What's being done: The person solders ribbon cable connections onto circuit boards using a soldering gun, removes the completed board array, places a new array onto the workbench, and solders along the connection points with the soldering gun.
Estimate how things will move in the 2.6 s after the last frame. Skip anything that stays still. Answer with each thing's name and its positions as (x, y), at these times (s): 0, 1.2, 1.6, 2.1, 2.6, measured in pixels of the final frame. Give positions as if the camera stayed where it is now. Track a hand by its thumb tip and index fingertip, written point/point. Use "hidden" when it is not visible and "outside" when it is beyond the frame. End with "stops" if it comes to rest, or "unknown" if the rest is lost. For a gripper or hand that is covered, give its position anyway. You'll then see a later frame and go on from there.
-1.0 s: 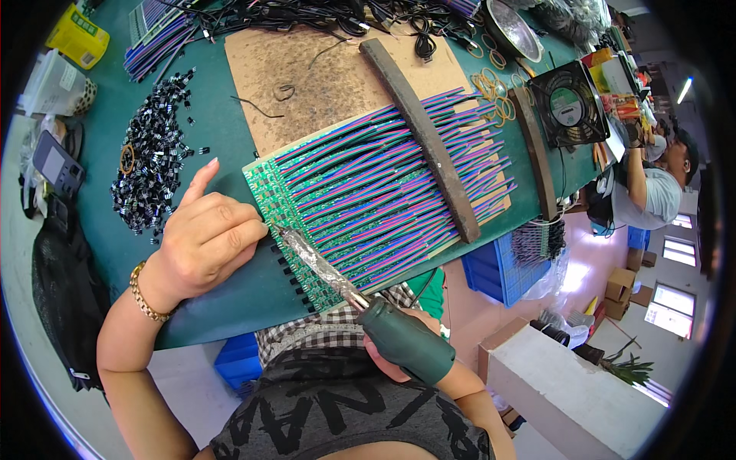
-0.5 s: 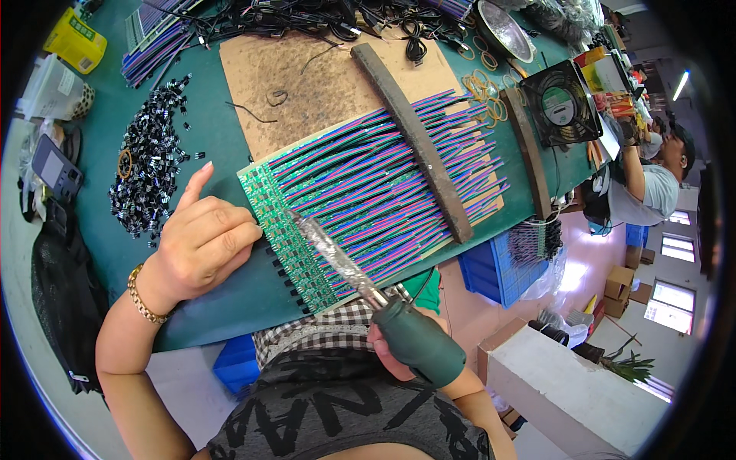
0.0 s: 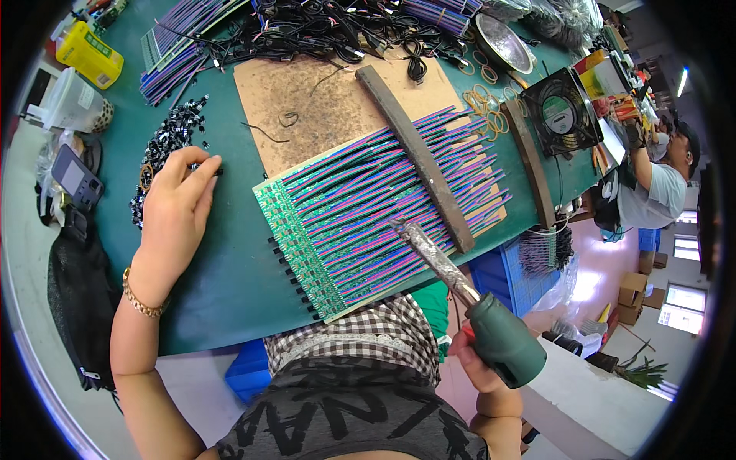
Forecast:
green-handled soldering gun: (485, 310) (370, 281) (375, 295) (373, 314) (361, 316)
left hand: (209, 183)/(216, 161) (232, 214)/(242, 206) (248, 228)/(261, 230) (256, 233)/(264, 229) (257, 237)/(262, 230)
right hand: (449, 349)/(455, 323) (355, 324)/(355, 315) (357, 338)/(357, 308) (361, 351)/(357, 326) (354, 345)/(353, 321)

